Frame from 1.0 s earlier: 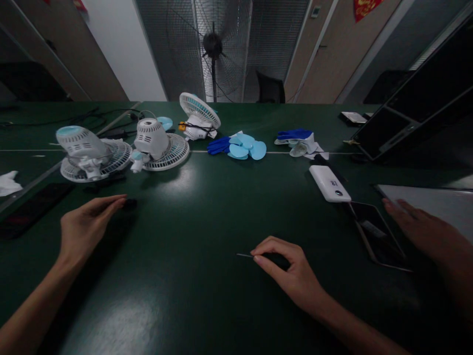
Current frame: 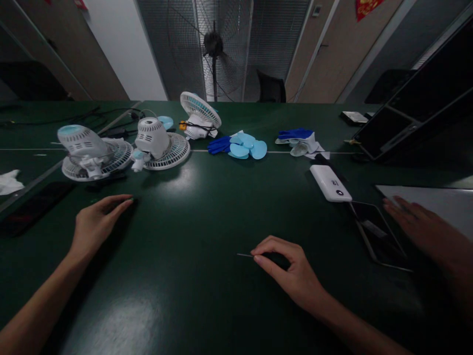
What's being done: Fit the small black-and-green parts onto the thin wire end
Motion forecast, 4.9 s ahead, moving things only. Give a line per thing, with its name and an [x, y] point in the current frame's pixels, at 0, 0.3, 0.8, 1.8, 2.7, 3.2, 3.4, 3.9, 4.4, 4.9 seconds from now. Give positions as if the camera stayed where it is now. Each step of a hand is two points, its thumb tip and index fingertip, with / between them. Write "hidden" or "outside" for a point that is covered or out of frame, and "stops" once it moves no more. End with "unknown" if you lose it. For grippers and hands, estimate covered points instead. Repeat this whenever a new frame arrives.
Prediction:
small black-and-green part: [133, 201] [133, 201] [134, 201] [132, 203] [235, 259] [237, 259] [238, 259] [236, 258] [239, 256] [237, 254]
thin screwdriver with dark handle: [263, 257] [264, 258] [263, 259] [264, 260] [268, 261] [271, 262] [273, 262] [270, 254] stops
left hand: [132, 204]/[129, 198] [131, 204]/[129, 198] [132, 203]/[128, 198] [131, 204]/[128, 202] [238, 264]/[243, 260] [239, 267]/[244, 259] [238, 266]/[243, 260] [238, 266]/[242, 263] [239, 263]/[247, 257] [233, 260]/[240, 256]
right hand: [256, 257]/[251, 258] [256, 258]/[251, 258] [256, 257]/[251, 258] [256, 259]/[251, 259] [262, 259]/[257, 262] [265, 261]/[262, 265] [266, 259]/[263, 265] [265, 253]/[259, 256] [266, 251]/[262, 255] [268, 254]/[263, 258]

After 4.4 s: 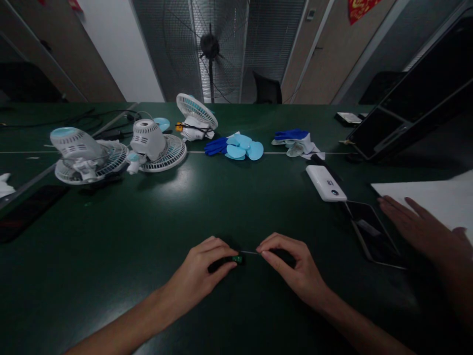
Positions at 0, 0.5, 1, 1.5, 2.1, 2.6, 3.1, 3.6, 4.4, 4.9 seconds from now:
small black-and-green part: [236, 258] [234, 256] [232, 256] [233, 257] [221, 258] [125, 205] stops
left hand: [235, 265]/[243, 259] [230, 262]/[236, 258] [228, 263]/[235, 258] [230, 264]/[236, 259] [214, 259]/[225, 254] [121, 211]/[122, 203] [104, 221]/[100, 218] [100, 211]/[94, 206] [124, 211]/[123, 203] [123, 208]/[120, 203]
right hand: [262, 252]/[258, 256] [264, 255]/[259, 259] [256, 261]/[250, 264] [260, 256]/[255, 260] [264, 249]/[258, 252] stops

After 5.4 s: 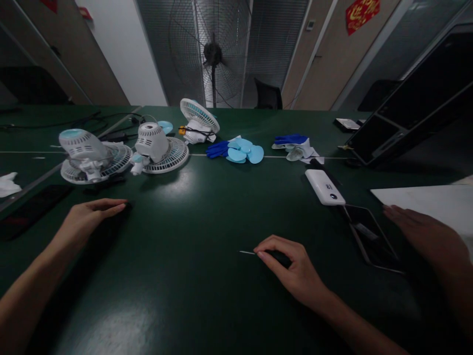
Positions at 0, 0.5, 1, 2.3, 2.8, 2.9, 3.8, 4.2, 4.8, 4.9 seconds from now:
small black-and-green part: [127, 204] [128, 204] [128, 206] [125, 211] [125, 212] [125, 213] [126, 210] [135, 207] [232, 248] [232, 250]
left hand: [127, 205]/[123, 202] [128, 206]/[127, 203] [127, 210]/[125, 204] [120, 219]/[123, 208] [119, 221]/[123, 210] [119, 221]/[123, 210] [121, 217]/[123, 208] [138, 212]/[137, 205] [230, 256]/[238, 236] [229, 256]/[238, 236]

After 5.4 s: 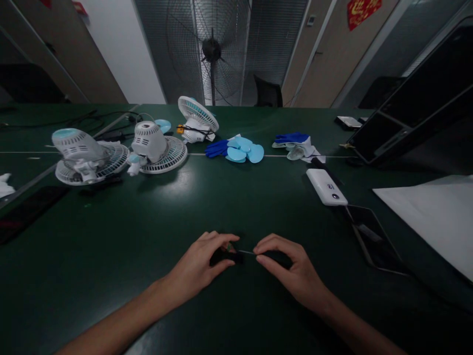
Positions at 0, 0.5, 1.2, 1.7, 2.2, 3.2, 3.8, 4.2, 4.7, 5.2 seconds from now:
small black-and-green part: [231, 248] [228, 255] [226, 254] [164, 215] [118, 205] [121, 204] [121, 204] [122, 203] [123, 203] [129, 203]
thin screwdriver with dark handle: [265, 255] [266, 257] [259, 265] stops
left hand: [232, 264]/[240, 239] [233, 263]/[238, 254] [233, 265]/[240, 253] [158, 221]/[164, 213] [108, 213]/[108, 208] [122, 208]/[118, 202] [120, 205]/[117, 202] [120, 204]/[116, 203] [122, 204]/[117, 203] [129, 209]/[130, 203]
right hand: [259, 258]/[255, 257] [259, 258]/[255, 257] [253, 268]/[246, 267] [257, 264]/[250, 261] [258, 265]/[251, 262] stops

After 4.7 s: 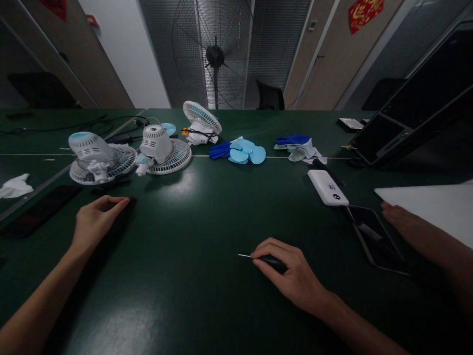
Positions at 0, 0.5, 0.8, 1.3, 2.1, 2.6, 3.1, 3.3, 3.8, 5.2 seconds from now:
small black-and-green part: [132, 201] [137, 201] [212, 237] [231, 256] [229, 257] [137, 201] [132, 202] [132, 202] [135, 200] [135, 199]
left hand: [131, 202]/[126, 201] [137, 207]/[137, 202] [204, 246]/[209, 243] [229, 265]/[236, 257] [220, 262]/[235, 254] [138, 210]/[134, 197] [125, 217]/[122, 213] [122, 217]/[119, 211] [138, 202]/[132, 200] [135, 200]/[129, 201]

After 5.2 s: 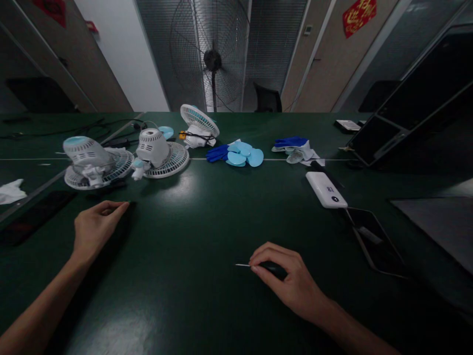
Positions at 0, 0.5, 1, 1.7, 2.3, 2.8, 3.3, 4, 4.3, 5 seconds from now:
small black-and-green part: [131, 204] [226, 264] [234, 274] [234, 274] [229, 282] [139, 212] stops
thin screwdriver with dark handle: [262, 267] [265, 264] [271, 275] [266, 275] [265, 266] stops
left hand: [130, 205]/[124, 206] [224, 269]/[226, 264] [232, 282]/[236, 272] [234, 281]/[236, 274] [223, 292]/[236, 284] [139, 217]/[140, 210] [123, 221]/[119, 219] [139, 212]/[137, 205] [143, 213]/[140, 208] [138, 215]/[136, 210]
right hand: [255, 268]/[250, 271] [259, 265]/[255, 267] [263, 274]/[258, 279] [258, 274]/[253, 278] [258, 264]/[256, 270] stops

